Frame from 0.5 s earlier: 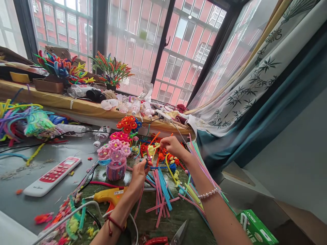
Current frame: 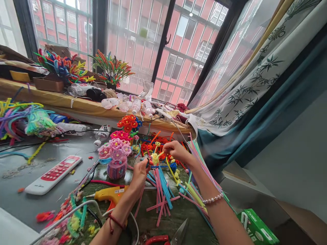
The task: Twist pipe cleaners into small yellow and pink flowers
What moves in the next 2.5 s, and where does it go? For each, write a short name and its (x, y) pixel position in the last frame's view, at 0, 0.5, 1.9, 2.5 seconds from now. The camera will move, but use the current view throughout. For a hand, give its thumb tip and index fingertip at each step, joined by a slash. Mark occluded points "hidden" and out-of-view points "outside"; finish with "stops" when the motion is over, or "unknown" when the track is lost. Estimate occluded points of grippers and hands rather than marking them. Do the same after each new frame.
yellow pipe cleaner flower: (155, 159) (154, 159) (179, 174) (176, 176)
right hand: (167, 153)/(166, 157) (166, 155)/(166, 158) (175, 170)/(173, 177) (188, 177)/(176, 167)

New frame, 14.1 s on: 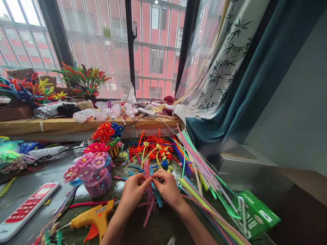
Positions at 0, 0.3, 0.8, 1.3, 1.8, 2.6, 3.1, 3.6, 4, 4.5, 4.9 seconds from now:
bunch of short pink pipe cleaners: (148, 178) (144, 178) (145, 180) (148, 181) (141, 174) (146, 173) (146, 174) (146, 173) (146, 171) (150, 170) (146, 171)
left hand: (152, 177)/(149, 186) (148, 176)/(146, 181) (147, 172)/(145, 177) (150, 171)/(147, 181) (137, 165)/(138, 172) (147, 168)/(147, 173) (144, 168)/(145, 176) (144, 167)/(144, 175) (130, 165)/(133, 171) (152, 172)/(150, 168) (146, 169)/(147, 172)
right hand: (151, 179)/(148, 180) (154, 187)/(144, 183) (149, 184)/(148, 191) (150, 181)/(153, 193) (154, 184)/(154, 177) (156, 174)/(152, 184) (156, 174)/(154, 184) (156, 175)/(154, 184) (161, 172)/(162, 181) (160, 171)/(161, 180) (168, 164)/(158, 173)

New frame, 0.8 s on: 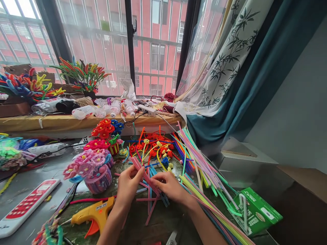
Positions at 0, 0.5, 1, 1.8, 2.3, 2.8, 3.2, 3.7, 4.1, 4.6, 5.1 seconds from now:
bunch of short pink pipe cleaners: (145, 177) (149, 178) (141, 171) (146, 170) (146, 171) (146, 170) (146, 168) (150, 167) (146, 168) (156, 184) (163, 176)
left hand: (147, 169)/(145, 174) (150, 168)/(147, 178) (136, 162)/(138, 169) (147, 166)/(147, 171) (144, 165)/(145, 173) (144, 165)/(144, 172) (130, 163)/(133, 168) (152, 170)/(151, 166) (146, 166)/(147, 169) (159, 176)/(156, 185) (151, 198)/(153, 200)
right hand: (149, 181)/(148, 188) (150, 179)/(153, 190) (154, 181)/(154, 174) (156, 171)/(152, 181) (156, 171)/(154, 182) (157, 172)/(154, 181) (161, 169)/(162, 178) (160, 169)/(161, 177) (168, 161)/(158, 170) (154, 184)/(156, 192) (159, 171)/(161, 179)

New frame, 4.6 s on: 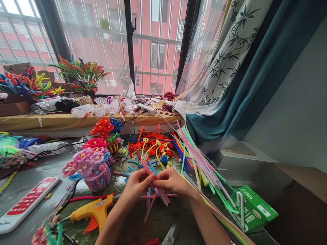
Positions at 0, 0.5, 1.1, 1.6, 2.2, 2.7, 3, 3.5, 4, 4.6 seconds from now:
bunch of short pink pipe cleaners: (155, 182) (162, 174) (166, 166) (162, 167) (156, 171) (156, 175) (152, 180) (153, 185) (153, 186) (154, 188)
single pink pipe cleaner: (156, 196) (156, 196) (149, 183) (151, 168) (155, 171) (150, 173) hidden hidden hidden hidden
left hand: (157, 174)/(155, 182) (150, 196)/(152, 197) (151, 198)/(155, 201) (154, 168)/(153, 175) (160, 173)/(154, 182) (153, 170)/(150, 175) (149, 167)/(148, 173) stops
right hand: (152, 182)/(154, 190) (158, 169)/(159, 177) (163, 162)/(162, 170) (159, 164)/(159, 172) (155, 169)/(156, 176) (151, 175)/(153, 179) (149, 180)/(151, 187) (147, 187)/(152, 193) (148, 189)/(155, 195) (150, 192)/(155, 197)

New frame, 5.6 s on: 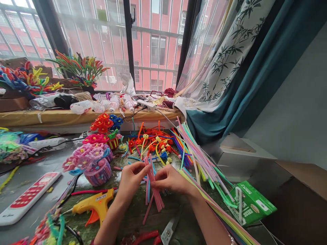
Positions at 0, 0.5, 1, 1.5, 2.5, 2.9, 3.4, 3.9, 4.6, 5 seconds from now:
bunch of short pink pipe cleaners: (154, 183) (153, 185) (154, 184) (152, 180) (156, 180) (159, 180) (159, 186) (158, 189) (155, 182) (156, 190)
left hand: (154, 166)/(151, 174) (154, 166)/(151, 175) (156, 167)/(152, 175) (158, 172)/(154, 178) (151, 168)/(152, 175) (151, 176)/(160, 167) (152, 182)/(161, 173) (153, 183)/(159, 176) (148, 171)/(150, 175) (155, 177)/(148, 191)
right hand: (149, 186)/(156, 192) (150, 189)/(157, 193) (151, 189)/(158, 193) (148, 185)/(153, 193) (153, 190)/(157, 195) (159, 191)/(157, 194) (157, 189)/(162, 195) (158, 191)/(161, 199) (153, 194)/(159, 199) (153, 205)/(161, 206)

